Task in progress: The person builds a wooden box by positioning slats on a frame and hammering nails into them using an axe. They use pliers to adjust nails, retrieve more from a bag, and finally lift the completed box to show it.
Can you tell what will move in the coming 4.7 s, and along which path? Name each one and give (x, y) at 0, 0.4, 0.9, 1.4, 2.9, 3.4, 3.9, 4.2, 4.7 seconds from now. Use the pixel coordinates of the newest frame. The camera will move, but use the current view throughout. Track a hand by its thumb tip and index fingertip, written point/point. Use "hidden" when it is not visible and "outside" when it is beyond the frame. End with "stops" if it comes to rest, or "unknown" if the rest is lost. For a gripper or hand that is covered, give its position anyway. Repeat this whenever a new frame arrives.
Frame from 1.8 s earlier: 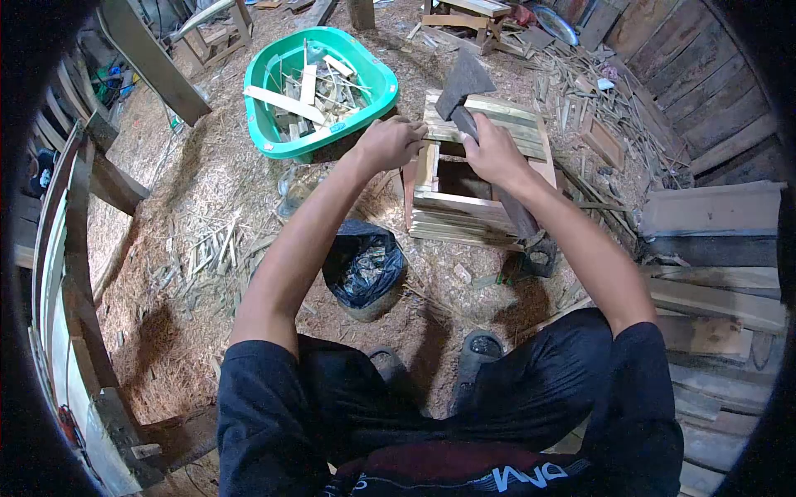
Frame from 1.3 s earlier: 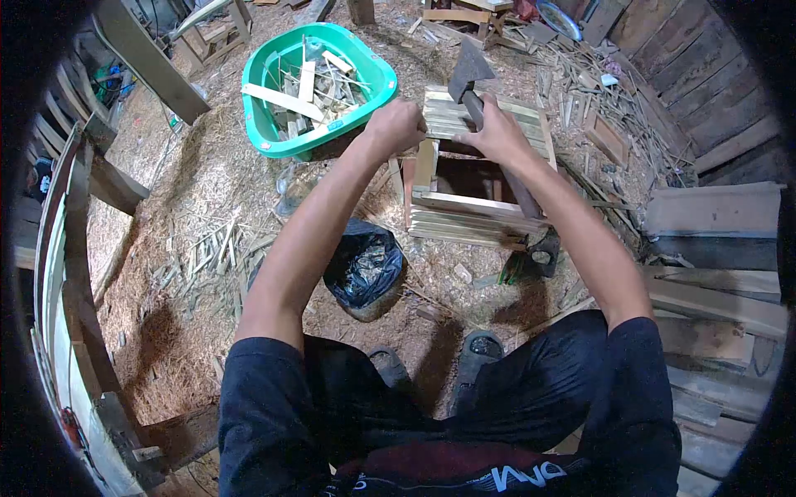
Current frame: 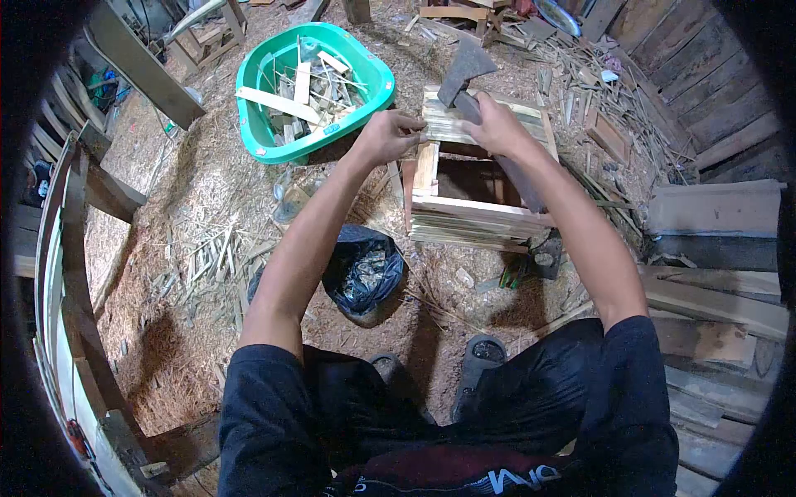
axe with dark wooden handle: (485, 124) (482, 147) (483, 131) (478, 128) (475, 157) (473, 162) (474, 168) (474, 150) (579, 207)
left hand: (425, 141)/(425, 123) (424, 141)/(425, 126) (424, 144)/(423, 129) (425, 143)/(424, 128) (424, 143)/(422, 125) (424, 144)/(424, 127) (420, 144)/(422, 124) (423, 142)/(405, 110) (449, 155)/(441, 166)
right hand: (456, 127)/(476, 105) (461, 139)/(471, 121) (465, 125)/(471, 106) (461, 128)/(467, 110) (458, 150)/(467, 133) (456, 147)/(461, 123) (458, 156)/(461, 137) (456, 146)/(461, 123) (552, 166)/(562, 158)

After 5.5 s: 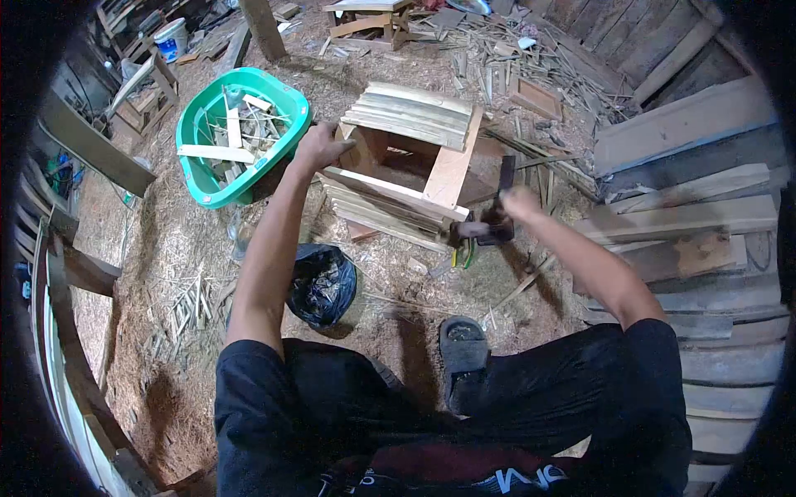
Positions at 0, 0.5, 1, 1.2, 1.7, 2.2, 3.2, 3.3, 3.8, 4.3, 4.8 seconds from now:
axe with dark wooden handle: (504, 209) (450, 286) stops
slatted wooden box: (400, 162) (394, 162) (402, 169) (406, 169) (389, 146) (397, 139) (395, 132) (396, 132) (397, 140) (397, 140) (398, 154)
left hand: (352, 145)/(339, 132) (360, 163)/(341, 169) (339, 156)/(343, 146) (345, 162)/(349, 143) (319, 150)/(316, 109) (337, 136)/(327, 110) (337, 134)/(328, 118) (337, 136)/(328, 119) (338, 144)/(321, 126) (338, 140)/(326, 123) (333, 167)/(313, 133)
right hand: (498, 195)/(499, 204) (442, 111)/(460, 97) (460, 148)/(480, 153) (461, 137)/(464, 152) (448, 133)/(460, 134) (468, 124)/(475, 124) (397, 124)/(404, 120) (394, 132)/(402, 127) (406, 141)/(412, 129) (436, 152)/(434, 122) (450, 152)/(465, 156)

